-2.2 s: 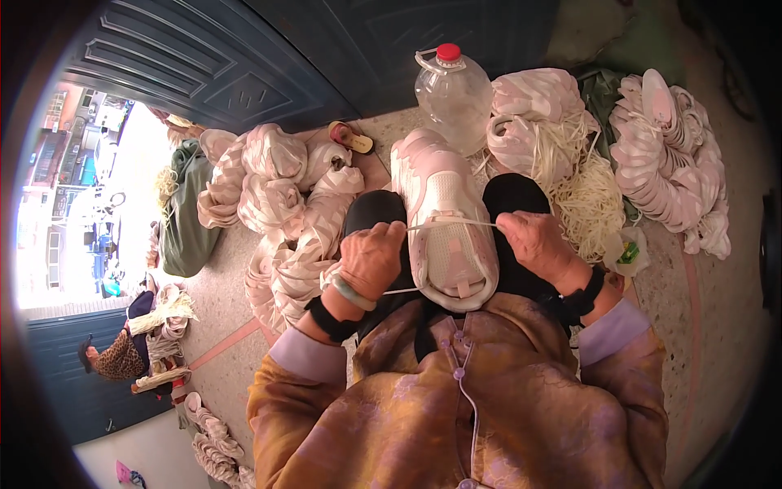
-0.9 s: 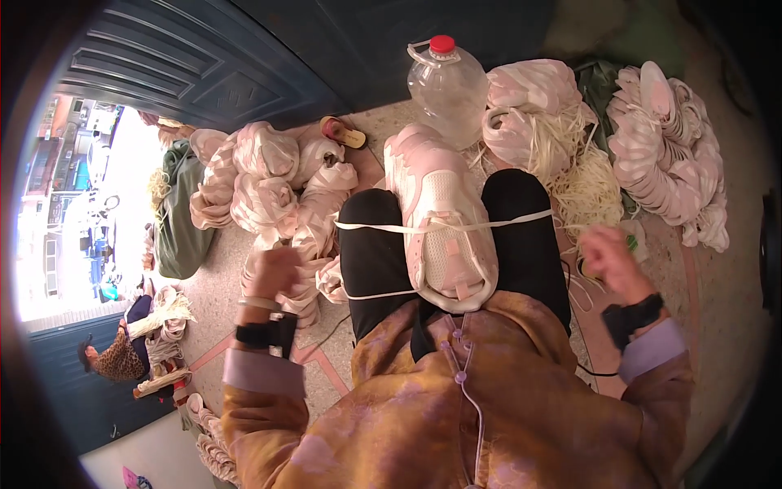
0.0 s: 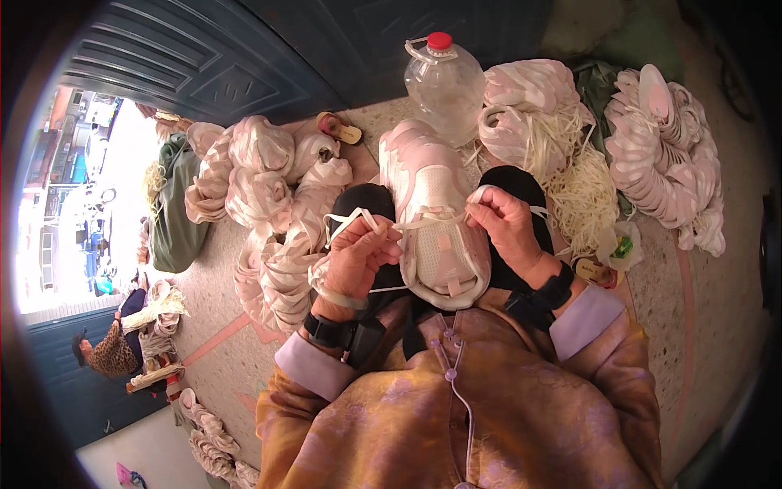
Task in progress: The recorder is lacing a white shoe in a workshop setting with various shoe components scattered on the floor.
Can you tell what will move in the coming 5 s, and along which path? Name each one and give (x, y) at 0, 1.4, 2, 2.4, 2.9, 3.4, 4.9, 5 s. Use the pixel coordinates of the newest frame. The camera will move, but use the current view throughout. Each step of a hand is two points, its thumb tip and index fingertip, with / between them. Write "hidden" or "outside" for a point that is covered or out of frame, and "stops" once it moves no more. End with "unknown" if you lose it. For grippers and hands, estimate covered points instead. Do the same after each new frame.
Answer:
white shoelace: (435, 219) (435, 218) (435, 211) (436, 212) (436, 212) (439, 209) (417, 210) (417, 211)
left hand: (378, 226)/(389, 222) (392, 238)/(395, 241) (397, 220)/(398, 221) (400, 217)/(400, 217) (403, 217)/(405, 217) (416, 224)/(404, 223) (410, 236)/(409, 219) (411, 235)/(410, 218)
right hand: (471, 207)/(469, 208) (473, 215)/(474, 212) (471, 227)/(479, 216) (474, 225)/(480, 217) (473, 224)/(478, 217) (478, 218)/(481, 216) (423, 229)/(428, 224) (422, 226)/(427, 222)

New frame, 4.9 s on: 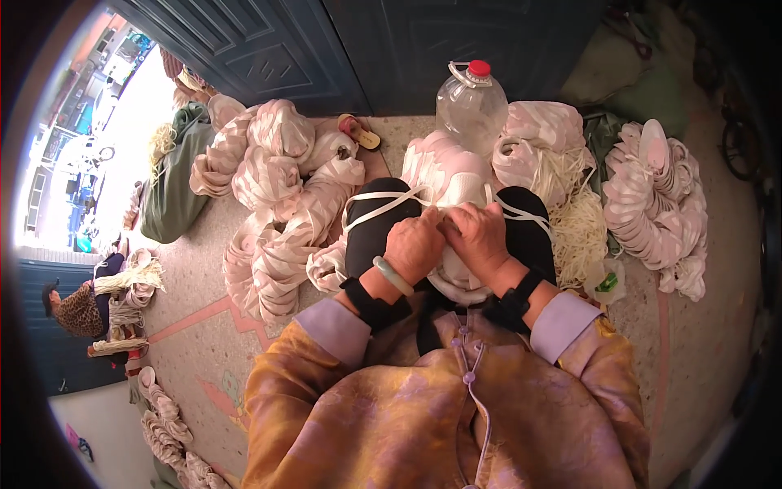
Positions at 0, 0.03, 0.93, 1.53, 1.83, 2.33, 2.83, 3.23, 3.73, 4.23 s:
white shoelace: (445, 208) (445, 208) (458, 216) stops
left hand: (434, 230)/(434, 215) (436, 229)/(436, 214) (424, 224)/(423, 200) (434, 202)/(423, 196) (437, 198)/(440, 200) (419, 209)/(430, 200) (427, 211)/(437, 214) (442, 210)/(439, 218) (441, 224)/(441, 211) (435, 226)/(435, 214)
right hand: (447, 226)/(452, 222) (447, 223)/(452, 220) (555, 251)/(559, 255) (581, 265)/(582, 263) (515, 242)/(517, 225) (503, 247)/(506, 232) (499, 241)/(497, 231) (502, 257)/(508, 256) (524, 255)/(522, 251) (519, 265)/(529, 246)

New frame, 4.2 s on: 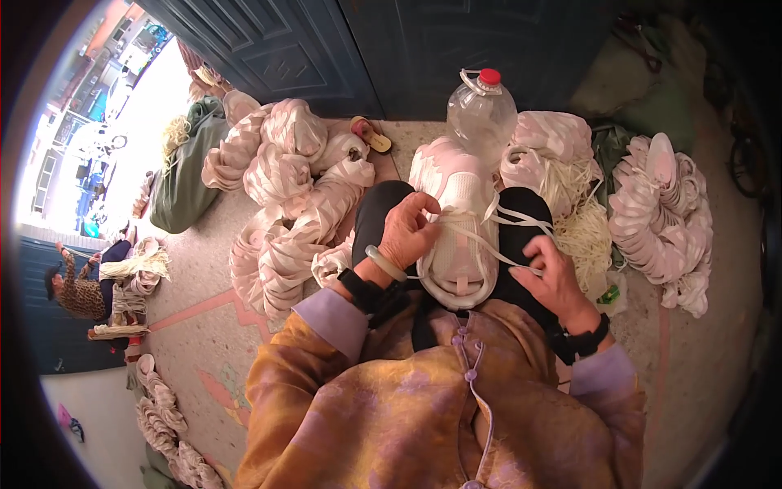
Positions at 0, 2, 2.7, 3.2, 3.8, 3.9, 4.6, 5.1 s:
left hand: (436, 229)/(437, 217) (229, 295)/(227, 295) (439, 235)/(442, 215) (446, 247)/(460, 221) (441, 241)/(431, 228) (439, 238)/(427, 237) (387, 256)/(375, 261) (386, 232)/(378, 246)
right hand: (517, 270)/(527, 252) (486, 244)/(496, 210) (484, 221)/(488, 218) (485, 233)/(486, 229) (468, 242)/(484, 220) (470, 244)/(484, 220) (480, 276)/(496, 225) (486, 264)/(497, 227)

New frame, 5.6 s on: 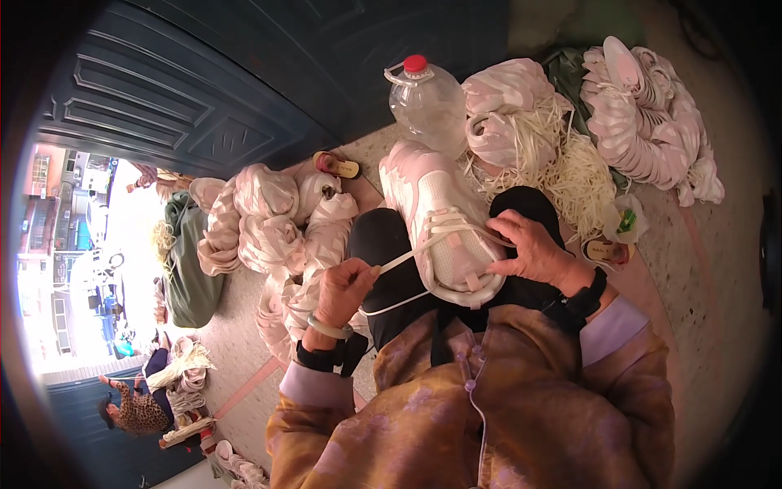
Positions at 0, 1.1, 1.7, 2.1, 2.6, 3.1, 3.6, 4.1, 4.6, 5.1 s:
left hand: (375, 270)/(372, 282) (311, 294)/(312, 290) (223, 339)/(224, 343) (317, 311)/(321, 323) (413, 245)/(413, 255) (403, 233)/(412, 245) (397, 236)/(407, 240) (404, 246)/(409, 246) stops
right hand: (492, 270)/(489, 224) (526, 228)/(531, 229) (642, 219)/(639, 212) (607, 237)/(607, 247) (506, 250)/(505, 260) (490, 206)/(485, 211) (480, 209)/(480, 208) (483, 214)/(485, 210) (466, 222)/(469, 209) (577, 344)/(648, 338)

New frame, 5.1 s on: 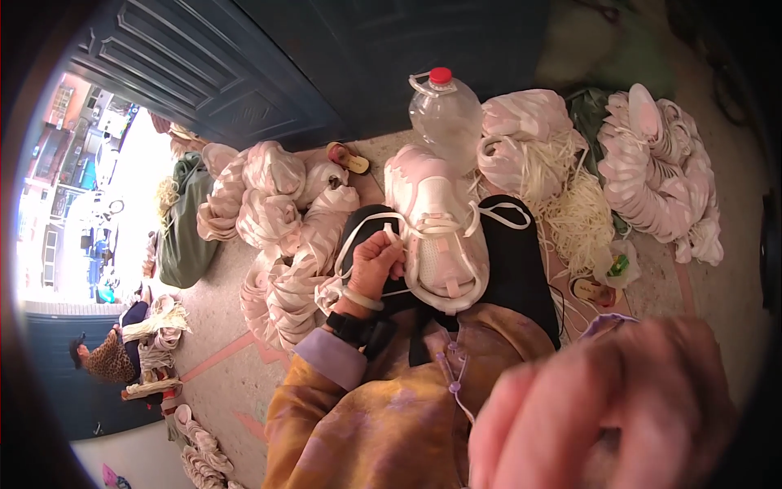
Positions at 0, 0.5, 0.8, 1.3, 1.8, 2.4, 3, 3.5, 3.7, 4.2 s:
left hand: (399, 240)/(401, 248) (403, 241)/(407, 248) (395, 240)/(400, 242) (396, 242)/(403, 239) (401, 243)/(406, 240) (398, 242)/(402, 251) (399, 240)/(404, 245) (408, 231)/(411, 234) (406, 228)/(411, 234) (416, 233)/(413, 237)
right hand: (523, 346)/(600, 359) (583, 446)/(639, 409) (513, 479)/(662, 396) (470, 453)/(630, 397) (501, 355)/(625, 381) (548, 243)/(645, 157) (662, 387)/(678, 87) (479, 226)/(478, 227) (474, 233)/(476, 234) (465, 249)/(468, 245)

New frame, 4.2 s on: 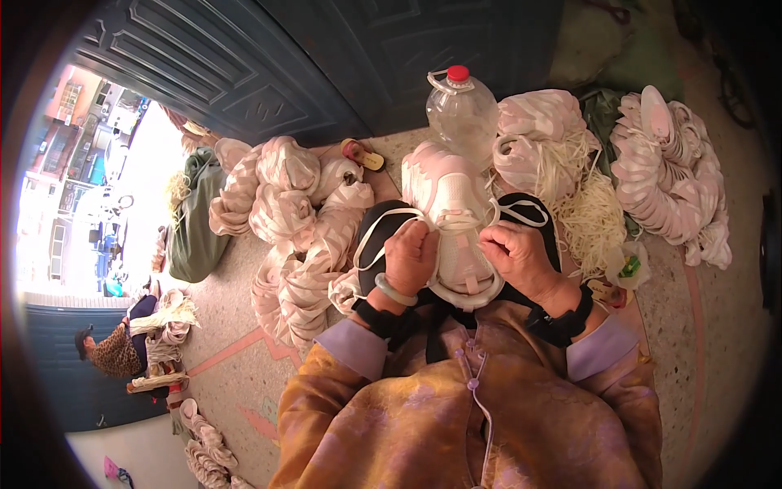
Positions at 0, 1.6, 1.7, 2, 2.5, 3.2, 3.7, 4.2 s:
white shoelace: (458, 222) (430, 215) (430, 215) (433, 215) (463, 218) (450, 231) (447, 214) (447, 216)
left hand: (433, 229)/(430, 233) (432, 234)/(435, 220) (432, 234)/(436, 220) (431, 232)/(434, 219) (440, 247)/(435, 227) (532, 327)/(536, 322) (349, 227)/(354, 228) (427, 242)/(427, 236)
right hand: (483, 245)/(486, 240) (441, 231)/(440, 221) (441, 230)/(441, 220) (448, 225)/(448, 219) (618, 255)/(619, 252) (558, 321)/(563, 315) (514, 260)/(516, 244) (472, 260)/(478, 221)

